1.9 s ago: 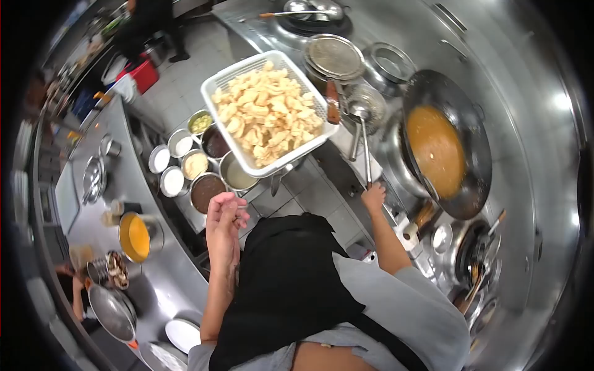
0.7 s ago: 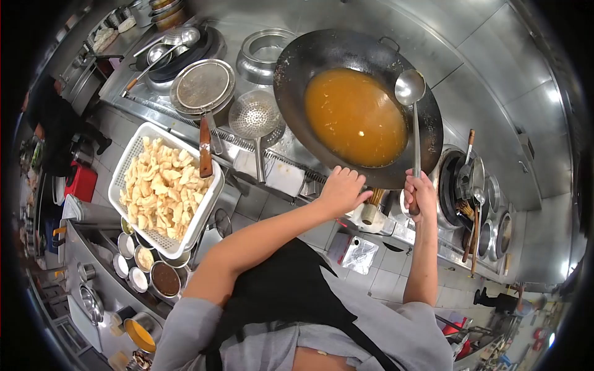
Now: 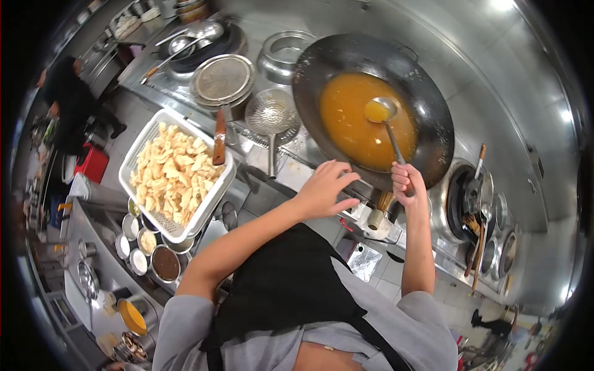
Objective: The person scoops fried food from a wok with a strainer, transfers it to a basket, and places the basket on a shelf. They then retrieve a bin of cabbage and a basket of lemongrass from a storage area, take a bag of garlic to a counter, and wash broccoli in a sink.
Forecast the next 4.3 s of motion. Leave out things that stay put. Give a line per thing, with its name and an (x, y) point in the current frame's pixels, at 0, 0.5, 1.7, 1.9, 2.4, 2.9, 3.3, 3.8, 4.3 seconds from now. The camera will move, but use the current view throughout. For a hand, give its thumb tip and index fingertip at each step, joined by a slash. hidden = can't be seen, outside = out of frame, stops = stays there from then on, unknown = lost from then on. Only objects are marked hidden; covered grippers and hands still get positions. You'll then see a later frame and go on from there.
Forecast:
long-handled steel ladle: (392, 139) (331, 74) (350, 92) (410, 133) (386, 152) (281, 76) (234, 88) (270, 65) (414, 132)
left hand: (354, 199)/(352, 180) (181, 255)/(184, 245) (182, 226)/(180, 223) (186, 230)/(183, 230) (178, 227)/(180, 234) (165, 231)/(160, 233) stops
right hand: (400, 166)/(397, 166) (361, 105)/(350, 99) (353, 153)/(355, 147) (403, 183)/(404, 182) (402, 186)/(397, 182) (320, 101)/(307, 97) (246, 106)/(250, 107) (285, 119)/(287, 113) (405, 172)/(407, 172)

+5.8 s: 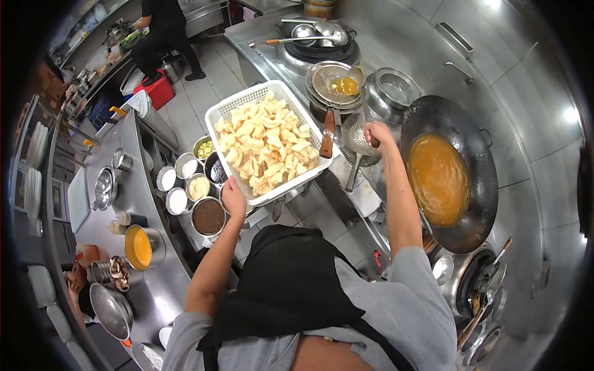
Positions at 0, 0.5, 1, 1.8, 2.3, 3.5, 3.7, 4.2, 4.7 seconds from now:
long-handled steel ladle: (364, 107) (450, 151) (455, 216) (428, 120) (365, 105) (449, 140) (474, 186) (459, 206) (434, 128)
left hand: (231, 177)/(235, 183) (232, 178)/(238, 182) (232, 177)/(237, 179) (232, 177)/(238, 184) (234, 196)/(229, 194) (237, 175)/(228, 175) (232, 172)/(230, 174) (232, 172)/(229, 174) (228, 174)/(217, 174)
right hand: (365, 127)/(367, 130) (441, 189)/(441, 189) (450, 234)/(447, 232) (441, 149)/(437, 144) (364, 124)/(368, 128) (436, 186)/(434, 182) (457, 222)/(457, 223) (461, 232)/(457, 226) (448, 164)/(444, 158)

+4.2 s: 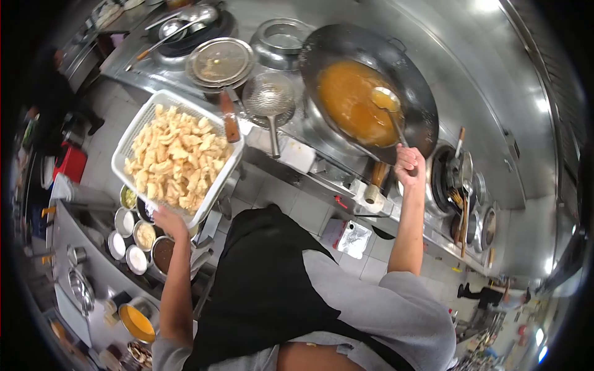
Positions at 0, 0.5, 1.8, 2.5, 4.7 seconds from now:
long-handled steel ladle: (395, 123) (331, 58) (412, 131) (355, 74) (382, 115)
left hand: (160, 206)/(159, 209) (157, 211)/(149, 217) (154, 205)/(158, 207) stops
right hand: (409, 148)/(402, 144) (363, 88)/(356, 84) (405, 161)/(406, 162) (383, 111)/(376, 104) (402, 134)/(408, 139)

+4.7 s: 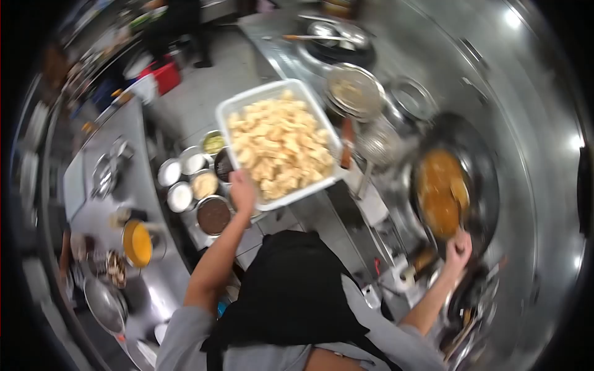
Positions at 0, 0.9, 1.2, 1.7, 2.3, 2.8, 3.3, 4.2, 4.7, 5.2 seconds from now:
long-handled steel ladle: (459, 213) (415, 123) (387, 115) (396, 104) (482, 224) (464, 235) (456, 154) (465, 166) (466, 233) (467, 213)
left hand: (241, 170)/(242, 175) (241, 169)/(243, 177) (240, 184)/(235, 182) (253, 232)/(252, 222) (240, 166)/(239, 169) stops
right hand: (465, 236)/(467, 243) (428, 144)/(427, 144) (385, 133)/(391, 136) (390, 139)/(391, 138) (461, 251)/(461, 251) (462, 255)/(461, 253) (463, 191)/(460, 185) (448, 206)/(449, 203) (454, 250)/(453, 251) (468, 241)/(468, 239)

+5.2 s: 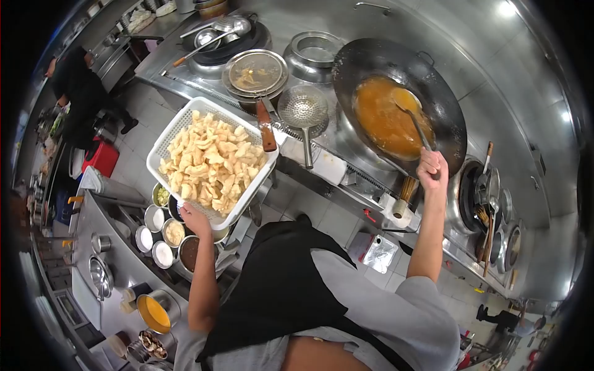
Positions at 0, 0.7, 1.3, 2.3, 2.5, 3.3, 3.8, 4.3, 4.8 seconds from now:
long-handled steel ladle: (417, 125) (381, 88) (289, 77) (442, 140) (432, 151) (384, 82) (296, 73) (321, 63) (443, 145)
left hand: (185, 204)/(190, 206) (190, 214)/(187, 216) (215, 259)/(212, 256) (269, 145)/(259, 144) (273, 135)/(261, 133) (233, 164)/(225, 164) (185, 203)/(185, 206) (186, 204)/(189, 208) (187, 203)/(191, 207)
right hand: (434, 152)/(432, 151) (404, 114)/(398, 110) (301, 93)/(303, 94) (435, 172)/(437, 174) (429, 174)/(429, 177) (409, 109)/(401, 105) (313, 80)/(321, 82) (336, 113)/(338, 110) (434, 176)/(436, 178)

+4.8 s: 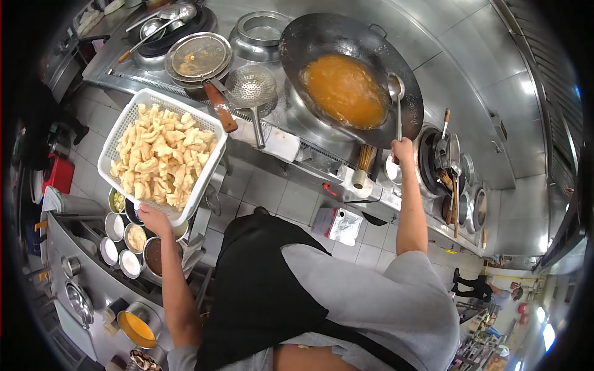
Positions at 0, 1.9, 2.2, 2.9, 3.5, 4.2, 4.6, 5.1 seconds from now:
long-handled steel ladle: (399, 111) hidden hidden (376, 119) (358, 71) (230, 50) (267, 34) (400, 110)
right hand: (393, 142)/(394, 145) (247, 84)/(247, 88) unknown

